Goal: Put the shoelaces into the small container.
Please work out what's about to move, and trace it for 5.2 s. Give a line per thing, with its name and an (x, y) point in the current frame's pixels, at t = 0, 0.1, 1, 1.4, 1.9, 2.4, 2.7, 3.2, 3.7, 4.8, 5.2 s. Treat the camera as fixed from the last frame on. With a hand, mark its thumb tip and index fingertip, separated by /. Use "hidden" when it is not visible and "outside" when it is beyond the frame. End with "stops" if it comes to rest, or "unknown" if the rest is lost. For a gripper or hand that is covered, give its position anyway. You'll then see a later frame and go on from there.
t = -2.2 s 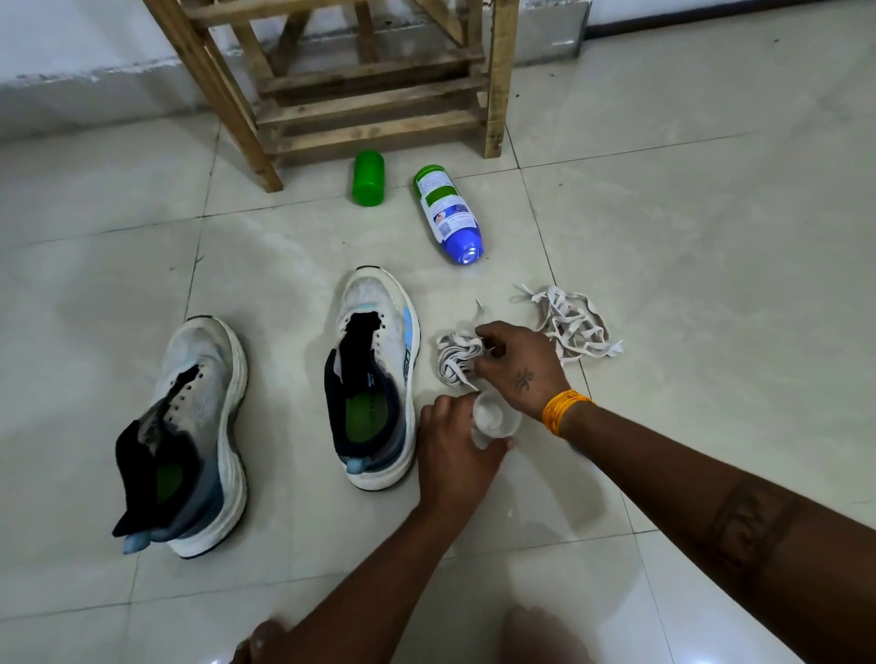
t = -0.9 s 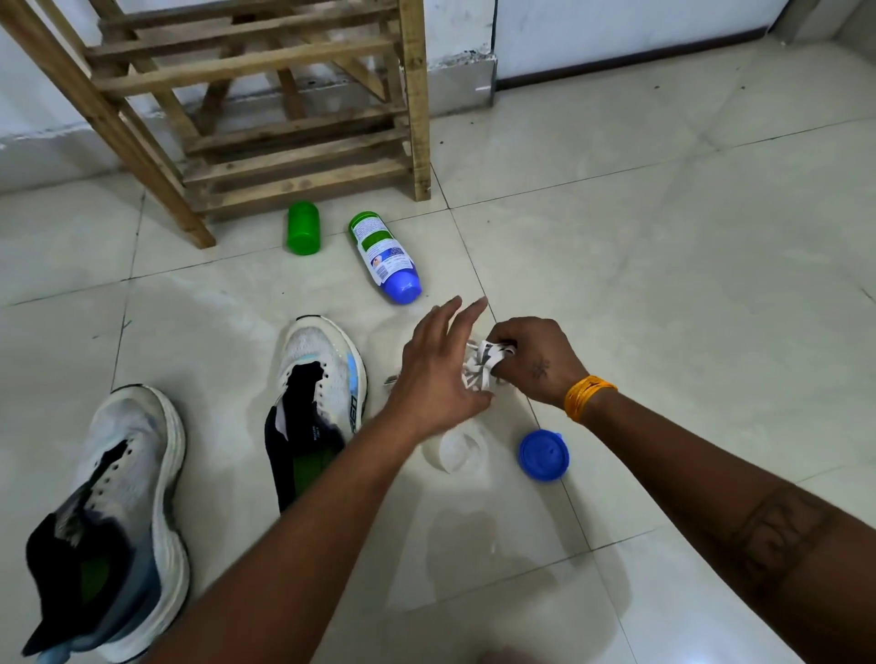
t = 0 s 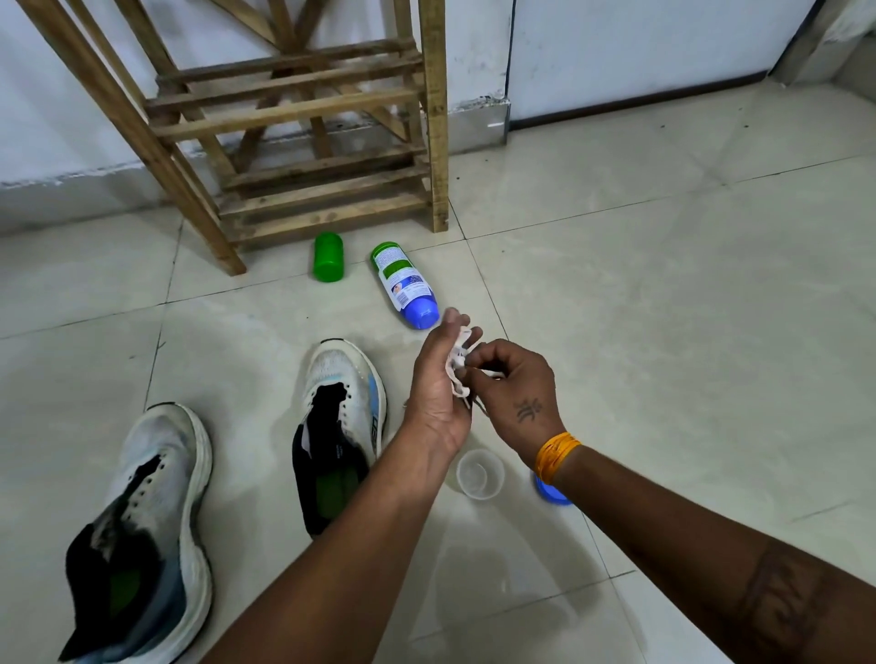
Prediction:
crumpled bunch of white shoelaces: (460, 363) (458, 368) (466, 392) (477, 379) (448, 375) (433, 377) (443, 393) (448, 402) (456, 411) (469, 431) (488, 460)
left hand: (461, 315)/(472, 332) (449, 313)/(459, 344) (443, 313)/(454, 329) (486, 359)/(486, 362) (439, 349)/(442, 373) (430, 344)/(431, 363) (447, 364)/(453, 376) (440, 360)/(452, 377) (457, 387)/(472, 395) (443, 412)/(459, 413) (498, 500)/(472, 458)
right hand: (463, 375)/(464, 370) (459, 383)/(457, 377) (465, 364)/(448, 367) (508, 318)/(446, 357) (448, 394)/(451, 385) (454, 422)/(437, 405) (444, 411)/(448, 399) (453, 401)/(446, 393) (466, 424)/(457, 426) (485, 441)/(477, 425) (500, 470)/(495, 458)

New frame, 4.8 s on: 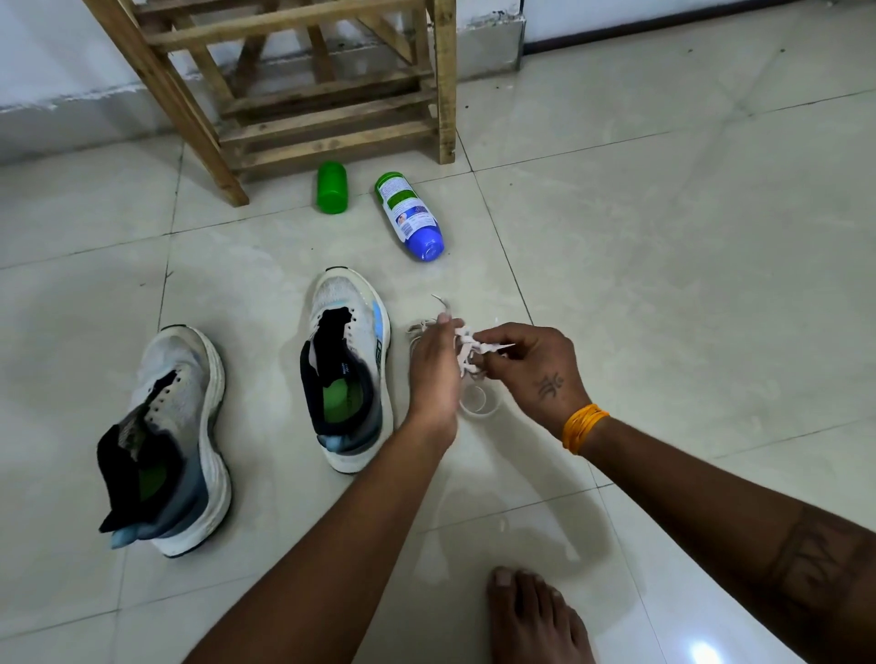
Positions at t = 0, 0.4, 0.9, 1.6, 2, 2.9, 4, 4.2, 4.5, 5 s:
crumpled bunch of white shoelaces: (469, 352) (487, 381) (497, 354) (490, 347) (479, 351) (481, 333) (513, 361) (517, 359) hidden hidden
small clear plastic container: (478, 397) (476, 400) (483, 365) (486, 356) (475, 357) (477, 346) (513, 366) (516, 363) (500, 348) (497, 341)
round blue lid: (541, 385) (541, 385) (541, 385) (541, 385) (541, 385) hidden (569, 388) (551, 341) (519, 324) (507, 318)
left hand: (444, 332)/(460, 333) (495, 416)/(472, 380) (480, 365)/(483, 344) (487, 338)/(493, 327) (481, 332)/(478, 325) (485, 332)/(482, 318) (515, 350)/(506, 341) (516, 349)/(509, 340) (500, 334)/(508, 329) (493, 321)/(495, 319)
right hand: (485, 358)/(477, 342) (498, 388)/(493, 377) (497, 360)/(511, 340) (496, 355)/(510, 350) (492, 349)/(485, 341) (490, 356)/(483, 339) (554, 379)/(567, 389) (538, 346)/(532, 345) (511, 352)/(519, 327) (502, 345)/(510, 321)

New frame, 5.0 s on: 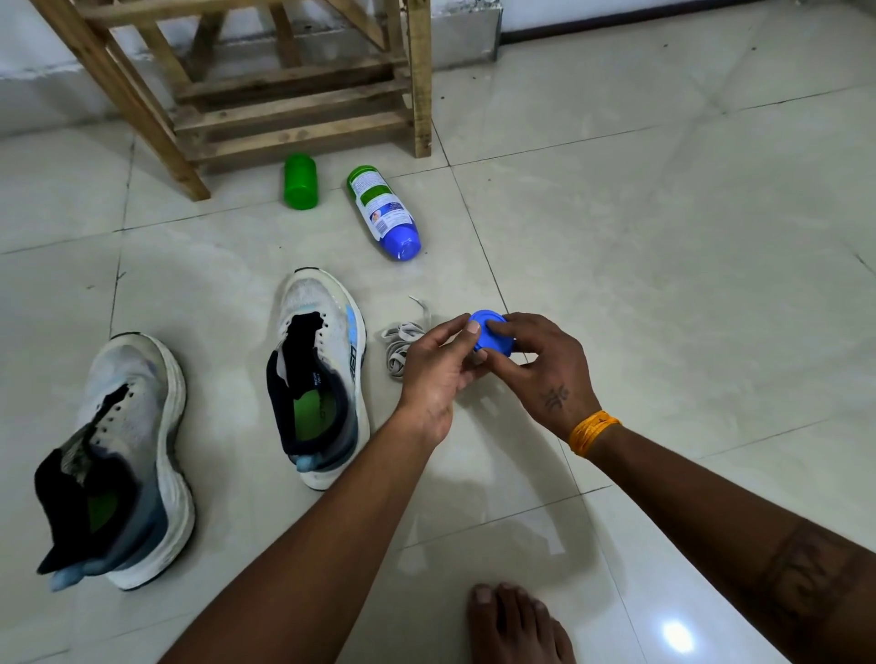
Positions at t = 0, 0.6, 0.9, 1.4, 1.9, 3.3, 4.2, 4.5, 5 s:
crumpled bunch of white shoelaces: hidden hidden (480, 326) (462, 322) (477, 336) hidden hidden hidden hidden
small clear plastic container: (478, 348) (483, 341) (483, 334) (466, 326) (478, 335) (465, 347) (445, 336) (407, 268) (321, 71)
round blue lid: (489, 333) (492, 323) (496, 314) (480, 310) (479, 312) (472, 329) (450, 322) (407, 248) (314, 40)
left hand: (473, 327)/(475, 323) (487, 323)/(478, 327) (486, 332)/(477, 311) (473, 325)/(461, 299) (472, 307)/(469, 299) (457, 320)/(467, 327) (435, 299)/(441, 313) (392, 247)/(393, 252) (309, 54)/(301, 55)
right hand: (482, 352)/(491, 327) (494, 333)/(507, 333) (506, 320)/(513, 335) (489, 317)/(480, 308) (485, 351)/(475, 307) (474, 298)/(467, 326) (438, 285)/(437, 307) (405, 252)/(420, 221) (318, 39)/(330, 23)

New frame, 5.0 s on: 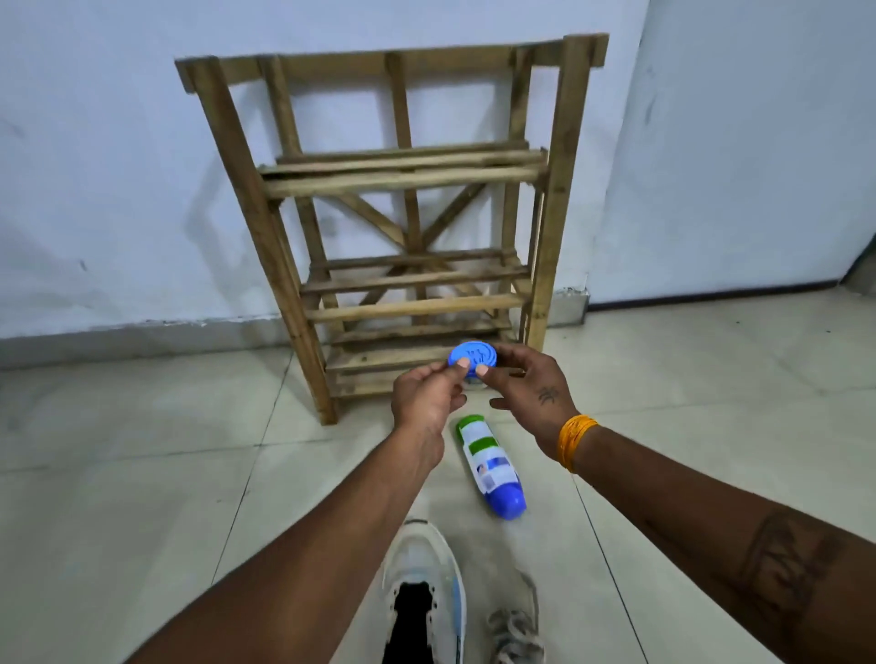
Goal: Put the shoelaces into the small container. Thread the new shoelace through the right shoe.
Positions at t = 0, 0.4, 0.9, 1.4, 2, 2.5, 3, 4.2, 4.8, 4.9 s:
small clear plastic container: (472, 374) (468, 305) (461, 268) stops
round blue lid: (472, 357) (468, 291) (462, 253) stops
flat white shoelace: (516, 634) (516, 634) (516, 634) (516, 634) (516, 634) (516, 634) (527, 633) outside (581, 628) (569, 583)
left hand: (467, 365)/(460, 365) (467, 302)/(461, 295) (461, 268)/(459, 257) (466, 270)/(459, 262) (450, 298)/(455, 288) (474, 498)/(485, 491) (533, 658)/(539, 639) (631, 652)/(638, 653) (510, 590)/(512, 579) (472, 534)/(471, 522)
right hand: (479, 362)/(486, 348) (466, 299)/(479, 281) (472, 267)/(470, 249) (466, 267)/(472, 243) (478, 309)/(469, 305) (506, 495)/(499, 496) (526, 645)/(517, 618) outside/(669, 624) (617, 614)/(617, 620) (629, 600)/(629, 609)

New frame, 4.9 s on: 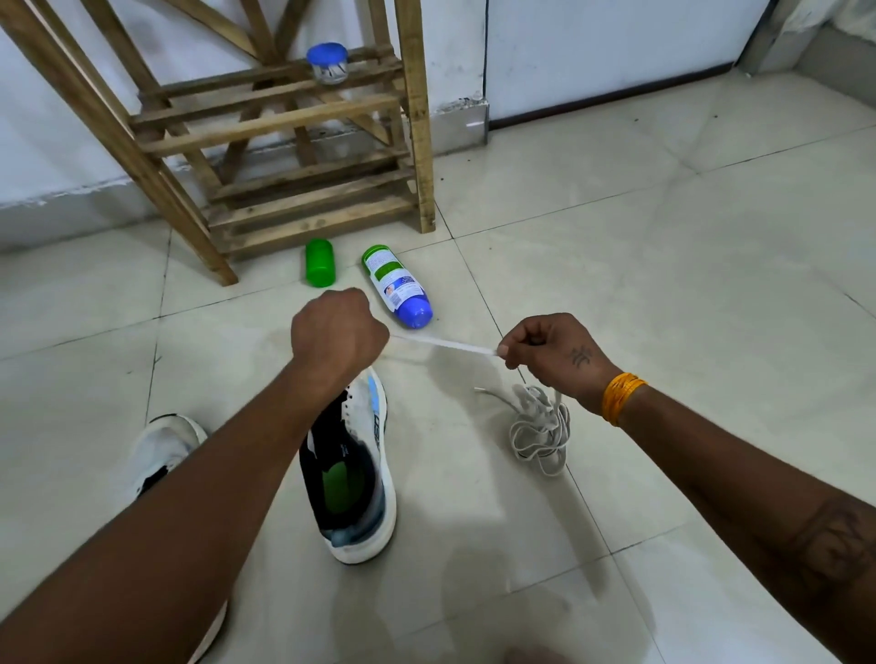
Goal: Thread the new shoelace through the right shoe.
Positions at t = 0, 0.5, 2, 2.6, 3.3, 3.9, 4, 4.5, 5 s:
flat white shoelace: (449, 345) (445, 338) (466, 361) (412, 355) (379, 355) (373, 377) (374, 380) (404, 350) (404, 355)
flat white shoelace: (539, 433) (538, 430) (524, 408) (522, 407) (516, 385) stops
white and black sneaker: (348, 463) (348, 463) (348, 463) (348, 463) (348, 463) (348, 463) (348, 463) (348, 463) (333, 452)
left hand: (365, 331)/(365, 325) (382, 345)/(389, 341) (451, 367)/(460, 352) (373, 334)/(384, 342) (352, 334)/(369, 325) (357, 335)/(342, 352) (352, 336)/(340, 354) (321, 402)/(304, 402) (302, 407)/(304, 413)
right hand: (504, 351)/(505, 357) (496, 343)/(506, 348) (485, 356)/(484, 355) (462, 339)/(451, 330) (397, 343)/(382, 308) (371, 342)/(354, 338) (364, 342)/(355, 343) (346, 384)/(345, 384) (330, 397)/(329, 403)

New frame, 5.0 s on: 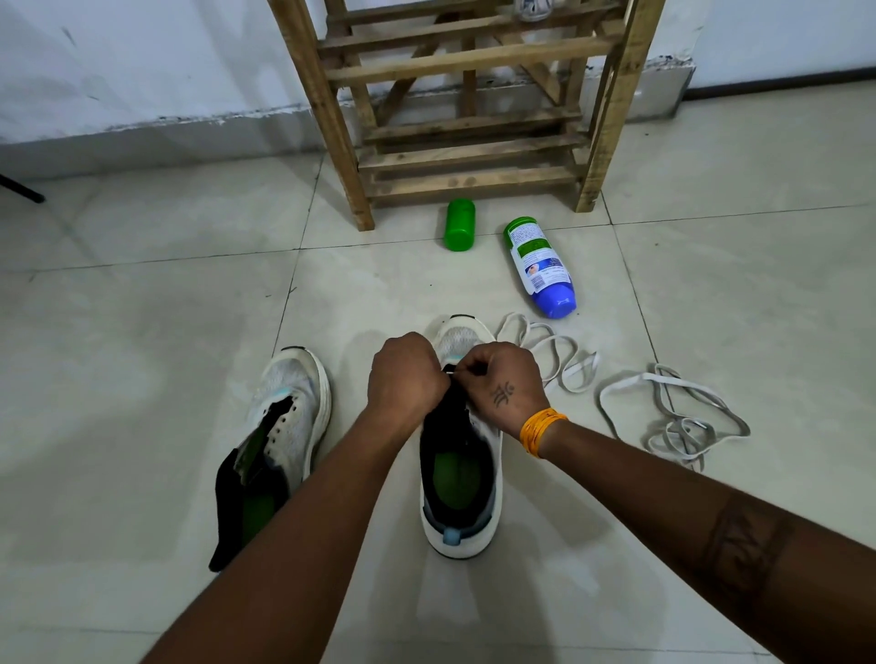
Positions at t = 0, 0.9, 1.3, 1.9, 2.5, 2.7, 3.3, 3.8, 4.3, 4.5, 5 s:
white and black sneaker: (461, 438) (463, 447) (465, 449) (466, 446) (472, 445) (470, 443) (478, 437) (490, 441) stops
left hand: (427, 377)/(428, 384) (431, 381)/(445, 374) (438, 386)/(448, 375) (438, 379)/(435, 380) (447, 374)/(443, 376) (444, 375)/(447, 365) (403, 392)/(410, 385) (453, 383)/(454, 380) (436, 388)/(436, 381) (417, 396)/(414, 407) (445, 386)/(450, 388)
right hand: (458, 374)/(455, 379) (453, 377)/(452, 385) (456, 375)/(456, 383) (453, 380)/(449, 377) (461, 377)/(467, 374) (462, 374)/(471, 373) (492, 419)/(495, 401) (515, 413)/(525, 417) (519, 406)/(530, 419) stops

